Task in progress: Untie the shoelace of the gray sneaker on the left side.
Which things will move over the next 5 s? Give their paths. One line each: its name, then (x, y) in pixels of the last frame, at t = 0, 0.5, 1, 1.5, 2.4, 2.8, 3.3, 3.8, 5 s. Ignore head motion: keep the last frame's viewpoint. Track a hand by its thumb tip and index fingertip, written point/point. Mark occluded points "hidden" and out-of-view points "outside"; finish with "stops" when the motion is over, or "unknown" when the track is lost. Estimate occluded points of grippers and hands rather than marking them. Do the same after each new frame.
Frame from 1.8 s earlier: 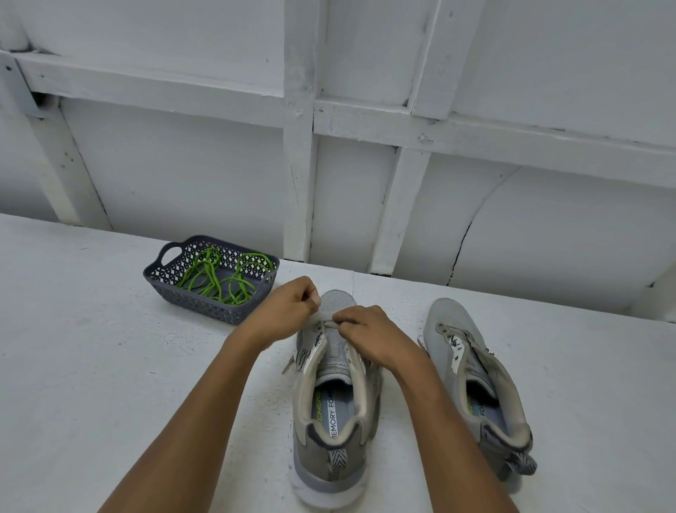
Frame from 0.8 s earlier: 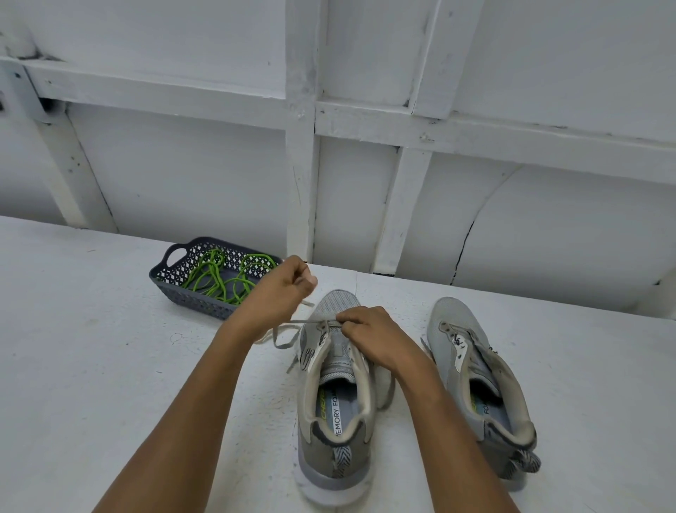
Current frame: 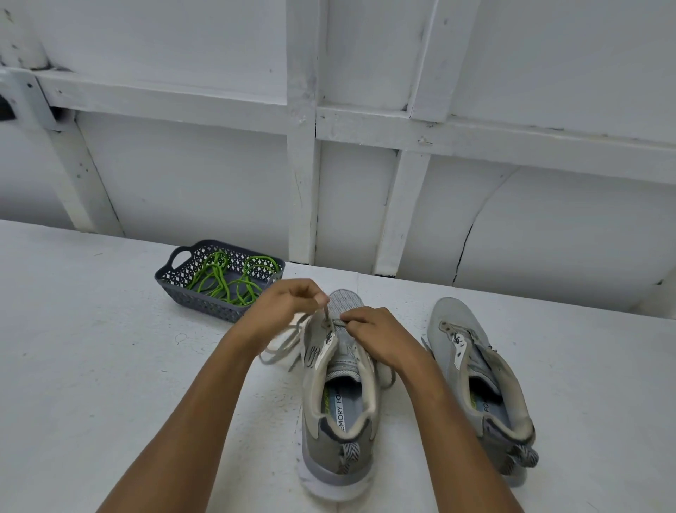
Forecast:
gray shoelace: (287, 341) (286, 356) (290, 338) (278, 361) (266, 343) (271, 345) (265, 344) (269, 344) outside
left hand: (320, 305)/(323, 308) (322, 321)/(314, 321) (314, 282)/(318, 292) (320, 322)/(318, 328) (284, 287)/(281, 302) (308, 292)/(307, 305) (321, 262)/(320, 272) (335, 290)/(338, 294) outside
right hand: (350, 323)/(338, 316) (348, 323)/(335, 324) (350, 324)/(338, 319) (346, 324)/(335, 328) (347, 323)/(342, 322) (328, 307)/(319, 311) (334, 299)/(317, 297) (350, 282)/(333, 267) (545, 462)/(448, 500)

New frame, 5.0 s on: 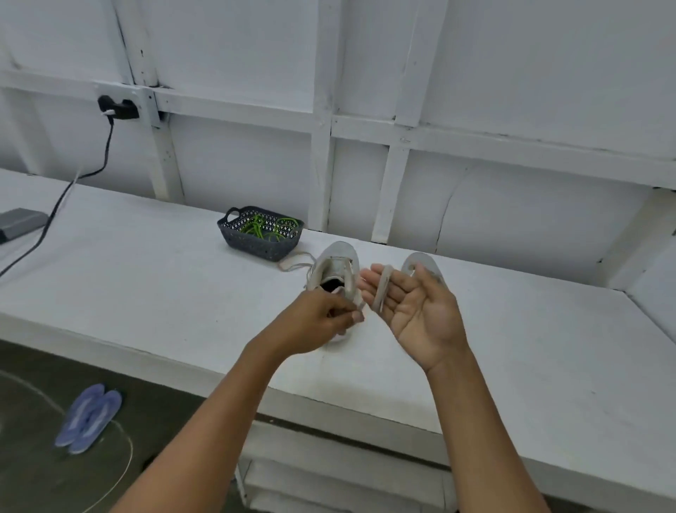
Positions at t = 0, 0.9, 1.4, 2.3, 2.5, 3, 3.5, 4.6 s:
gray shoelace: (381, 290) (377, 288) (367, 245) (403, 272) (422, 270) (479, 298) (597, 330) outside
left hand: (360, 315)/(357, 328) (373, 318)/(367, 330) (350, 277)/(342, 290) (393, 259)/(393, 266) (419, 243)/(406, 247) (480, 281)/(478, 290) (562, 345)/(560, 356) outside
right hand: (411, 260)/(365, 268) (401, 263)/(369, 269) (396, 225)/(361, 225) (420, 245)/(392, 267) (442, 236)/(412, 268) (501, 261)/(462, 301) (641, 312)/(615, 325) outside

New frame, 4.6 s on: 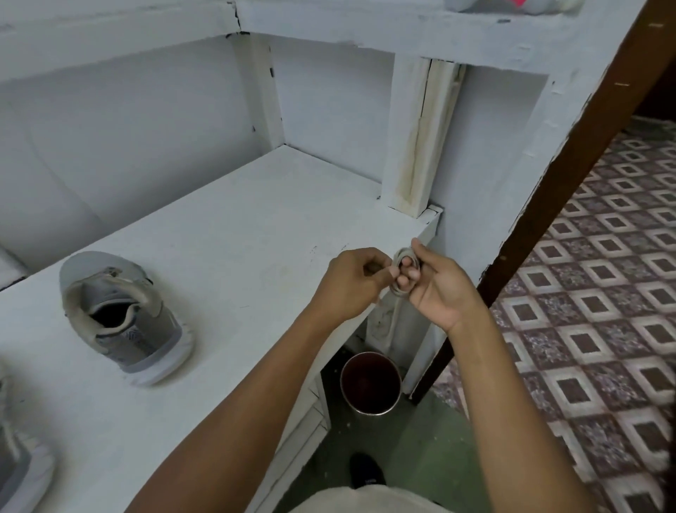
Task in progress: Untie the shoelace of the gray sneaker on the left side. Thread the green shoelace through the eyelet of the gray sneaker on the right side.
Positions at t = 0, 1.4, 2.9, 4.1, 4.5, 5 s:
left hand: (394, 268)/(392, 274) (361, 234)/(369, 232) outside outside outside (83, 278)/(72, 304)
right hand: (411, 239)/(405, 263) (405, 257)/(399, 267) outside outside outside/(14, 242) (103, 279)/(109, 275)

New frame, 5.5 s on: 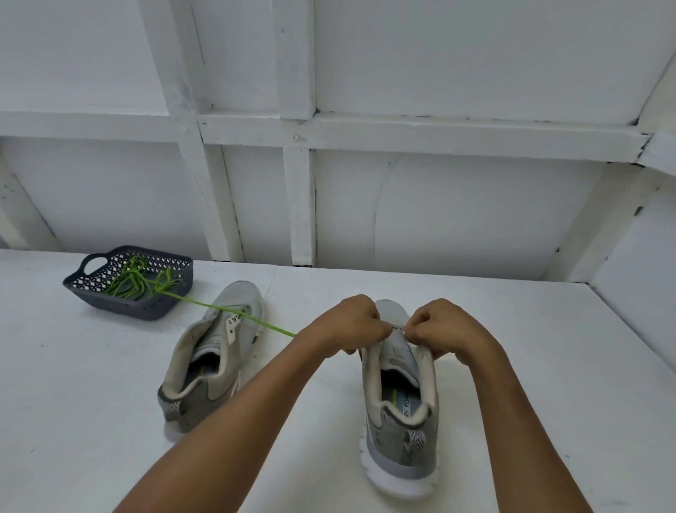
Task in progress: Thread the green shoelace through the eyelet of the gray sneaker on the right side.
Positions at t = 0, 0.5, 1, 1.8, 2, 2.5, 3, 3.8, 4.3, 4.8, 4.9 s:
green shoelace: (227, 310) (228, 311) (223, 309) (228, 310) (228, 310) (235, 311) (271, 308) (262, 309) stops
gray sneaker: (398, 400) (412, 407) (410, 398) (410, 399) stops
left hand: (380, 328)/(370, 339) (362, 311)/(372, 319) (369, 316)/(368, 322) (372, 317)/(369, 326) (374, 318)/(370, 329) (378, 328)/(371, 332) (404, 312)/(404, 315) (404, 318)/(404, 321) (405, 326)/(404, 329) stops
right hand: (412, 337)/(409, 341) (417, 330)/(413, 331) (398, 335)/(391, 331) (390, 332)/(389, 330) (389, 333)/(389, 330) (400, 337)/(388, 340) (418, 323)/(425, 325) (422, 337)/(428, 347) (429, 341)/(428, 345) (426, 339)/(422, 343) (425, 340)/(421, 343)

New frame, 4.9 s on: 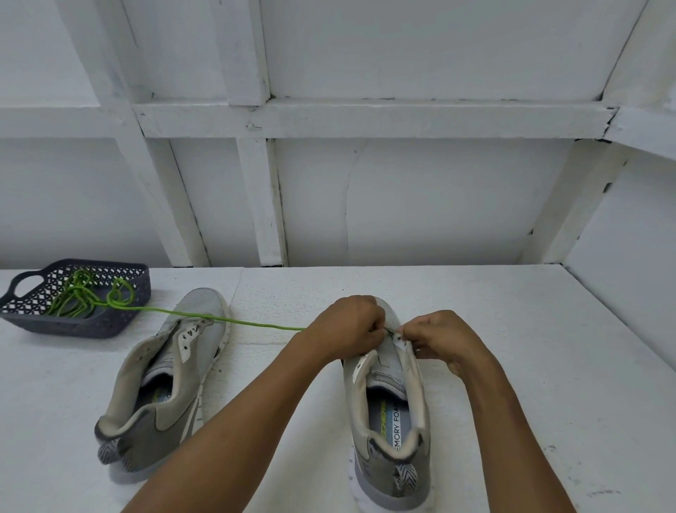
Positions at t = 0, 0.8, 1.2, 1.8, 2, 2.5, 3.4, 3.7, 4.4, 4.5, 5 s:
green shoelace: (222, 319) (234, 321) (243, 318) (243, 318) (242, 318) (240, 317) (274, 323) (273, 327) (290, 303) (301, 318) (325, 325)
left hand: (382, 324)/(375, 329) (386, 331)/(380, 305) (386, 336)/(381, 310) (386, 339)/(380, 311) (387, 339)/(380, 311) (385, 328)/(375, 309) (133, 297)/(128, 304) (135, 300)/(126, 302) (266, 263)/(278, 257) (272, 287)/(286, 287) (295, 308)/(309, 299)
right hand: (402, 336)/(397, 340) (437, 309)/(433, 303) (405, 317)/(410, 329) (400, 315)/(406, 329) (421, 298)/(419, 308) (384, 323)/(404, 337) (341, 333)/(338, 327) (342, 339)/(337, 327) (349, 314)/(346, 312) (360, 305)/(357, 303) (441, 324)/(422, 321)

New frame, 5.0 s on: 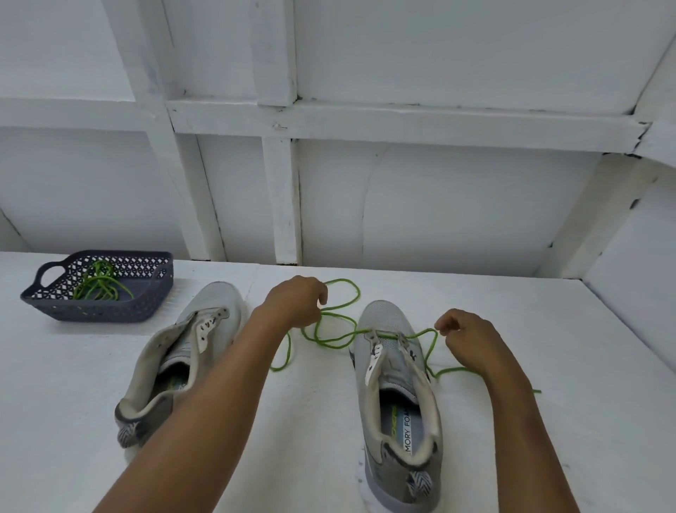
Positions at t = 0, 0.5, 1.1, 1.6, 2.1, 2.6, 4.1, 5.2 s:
green shoelace: (338, 326) (339, 332) (337, 333) (346, 326) (355, 325) (323, 318) (359, 323) (351, 323)
left hand: (309, 307)/(323, 299) (308, 316)/(310, 318) (306, 305)/(304, 304) (342, 285)/(350, 276) (375, 273)/(382, 286) (390, 269)/(402, 272) (389, 258)/(389, 264) (388, 248)/(392, 259)
right hand: (455, 333)/(435, 328) (437, 360)/(425, 361) (445, 343)/(445, 350) (423, 296)/(424, 284) (392, 289)/(394, 282) (391, 296)/(398, 284) (384, 276)/(372, 283) (381, 274)/(368, 288)

